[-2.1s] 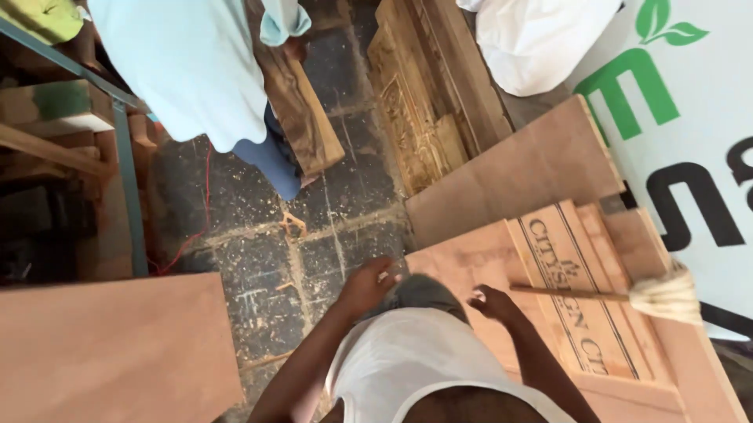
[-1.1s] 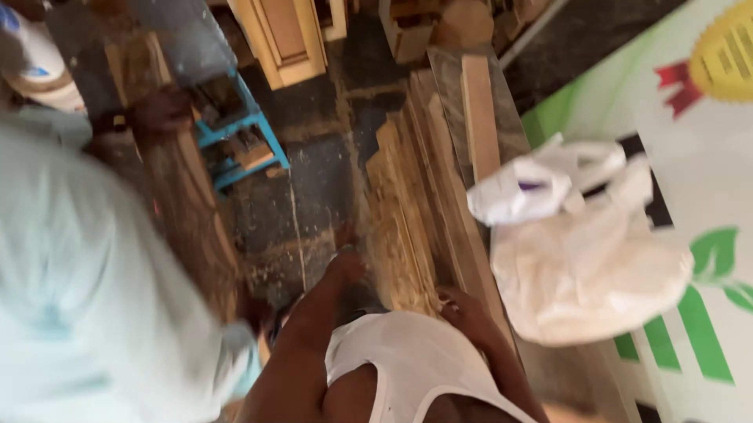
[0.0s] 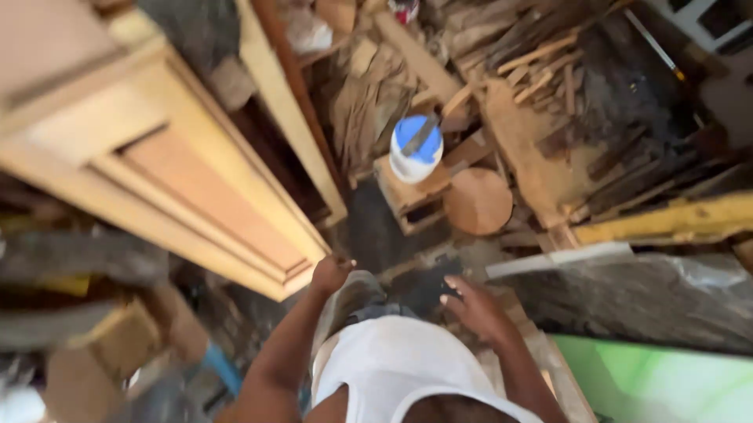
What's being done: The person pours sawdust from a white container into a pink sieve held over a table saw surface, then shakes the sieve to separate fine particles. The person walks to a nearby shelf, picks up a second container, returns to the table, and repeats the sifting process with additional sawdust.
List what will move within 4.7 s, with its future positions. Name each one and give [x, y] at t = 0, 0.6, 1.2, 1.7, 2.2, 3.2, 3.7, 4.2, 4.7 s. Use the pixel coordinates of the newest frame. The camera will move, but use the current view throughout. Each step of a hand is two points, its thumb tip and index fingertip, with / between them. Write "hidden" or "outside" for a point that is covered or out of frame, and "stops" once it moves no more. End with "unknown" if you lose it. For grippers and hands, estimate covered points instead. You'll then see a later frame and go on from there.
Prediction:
orange-labelled tin can: [404, 9] outside [478, 12] [562, 123] outside outside outside hidden hidden
left hand: [358, 257]/[349, 253] [397, 19]/outside [428, 56]/[435, 63] [514, 139]/[518, 146] [511, 395]/[537, 391] outside outside outside unknown
right hand: [445, 299]/[449, 280] [454, 184]/[465, 188] [438, 232]/[448, 240] [411, 318]/[424, 328] outside outside outside outside outside

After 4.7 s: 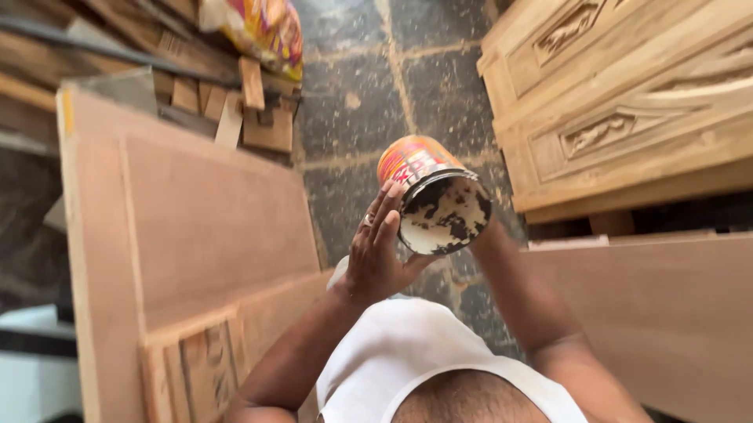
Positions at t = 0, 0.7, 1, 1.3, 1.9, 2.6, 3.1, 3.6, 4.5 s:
orange-labelled tin can: [433, 195] outside outside outside outside outside outside outside outside
left hand: [438, 252]/[396, 204] outside outside outside outside outside outside outside outside
right hand: [448, 181]/[422, 167] outside outside outside outside outside outside outside outside

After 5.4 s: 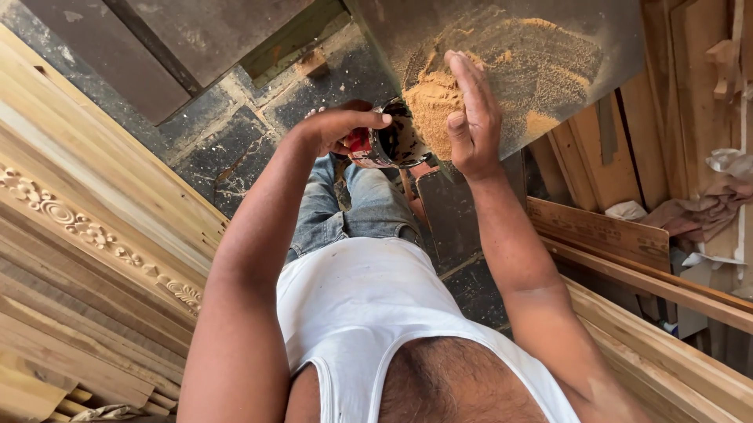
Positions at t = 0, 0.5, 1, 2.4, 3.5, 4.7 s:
right hand: [456, 116]/[454, 61] [417, 108]/[405, 85] [451, 107]/[433, 96] [429, 138]/[405, 114] [475, 119]/[473, 70] [441, 130]/[413, 89]

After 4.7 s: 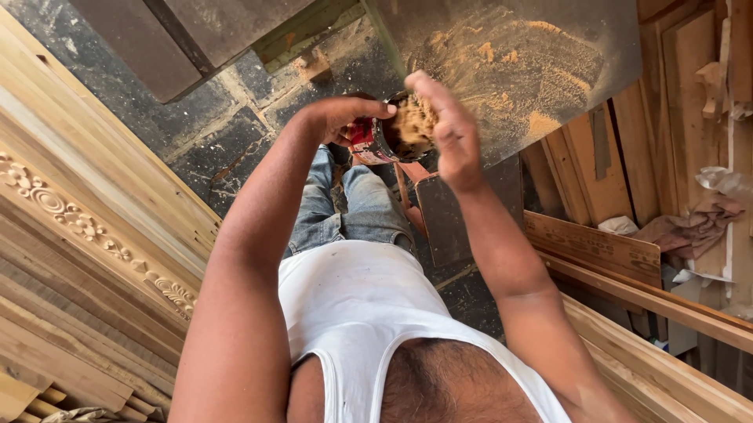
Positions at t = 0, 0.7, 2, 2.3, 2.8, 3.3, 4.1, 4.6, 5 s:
orange-labelled tin can: [387, 130] [386, 134] [381, 125] [367, 142] [318, 161] [341, 141] [371, 136] [367, 128] [374, 123]
left hand: [392, 114]/[379, 114] [386, 113]/[377, 117] [365, 116]/[362, 94] [341, 135]/[355, 106] [274, 174]/[308, 115] [320, 130]/[324, 103] [357, 114]/[355, 96] [359, 109]/[355, 93] [365, 105]/[362, 90]
right hand: [448, 120]/[421, 81] [526, 150]/[530, 110] [441, 198]/[438, 175] [414, 239]/[416, 226] [435, 177]/[448, 159] [561, 62]/[578, 33] [441, 91]/[437, 53] [576, 82]/[599, 45] [517, 97]/[541, 55]

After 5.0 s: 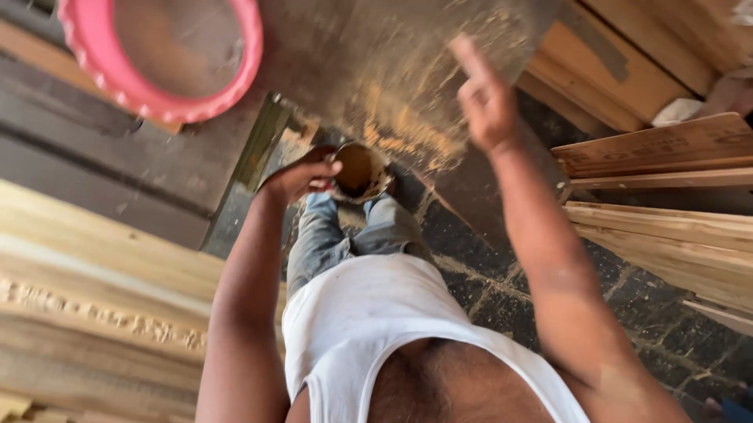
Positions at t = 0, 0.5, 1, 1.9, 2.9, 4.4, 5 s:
orange-labelled tin can: [358, 173] [356, 172] [359, 170] [305, 217] [56, 196] [39, 180] [37, 193]
white plastic sawdust container: outside outside outside outside outside [481, 80] [451, 66]
left hand: [339, 167]/[338, 150] [340, 165]/[339, 147] [334, 173]/[336, 148] [274, 269]/[260, 189] [16, 240]/[39, 185] outside/[31, 170] [6, 244]/outside
right hand: [445, 102]/[444, 60] [365, 161]/[347, 133] [375, 167]/[366, 130] [376, 193]/[362, 169] [261, 123]/[254, 100] [469, 135]/[498, 123] [446, 123]/[475, 111]

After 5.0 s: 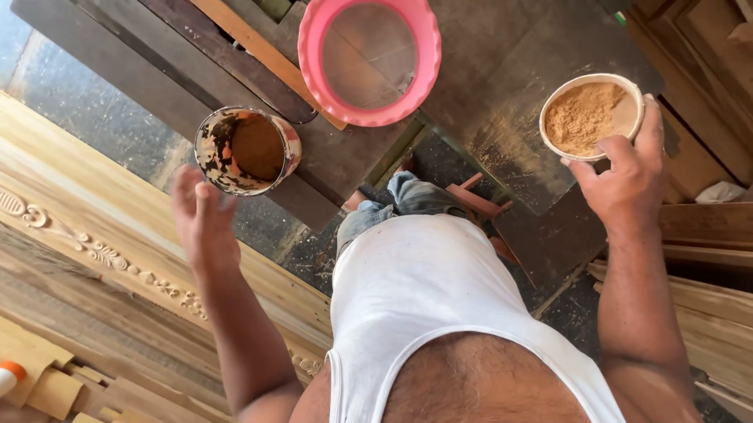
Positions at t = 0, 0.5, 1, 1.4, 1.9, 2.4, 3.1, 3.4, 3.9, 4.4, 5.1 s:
white plastic sawdust container: [592, 116] [582, 94] [569, 66] [516, 59] [608, 89] [646, 118] [649, 119] [652, 121] [648, 121] [636, 129] [633, 131]
pink round sieve: [369, 55] [369, 51] [440, 72] [466, 84] [536, 100] [566, 119] [568, 118] [566, 121] [550, 112] [564, 100] [564, 100]
left hand: [203, 189]/[182, 172] [371, 121]/[384, 129] [412, 122]/[421, 133] [443, 126]/[449, 141] [500, 132]/[496, 151] [526, 141]/[513, 164] [527, 142]/[517, 160] [526, 144]/[517, 163] [517, 134]/[510, 151] [551, 152]/[572, 130] [563, 140]/[569, 123]
right hand: [565, 161]/[599, 155] [558, 144]/[594, 132] [547, 120]/[584, 107] [516, 95]/[531, 93] [586, 126]/[594, 125] [614, 158]/[627, 156] [622, 168]/[637, 159] [621, 159]/[635, 155] [610, 169]/[648, 160] [606, 177]/[637, 172] [599, 179]/[628, 178]

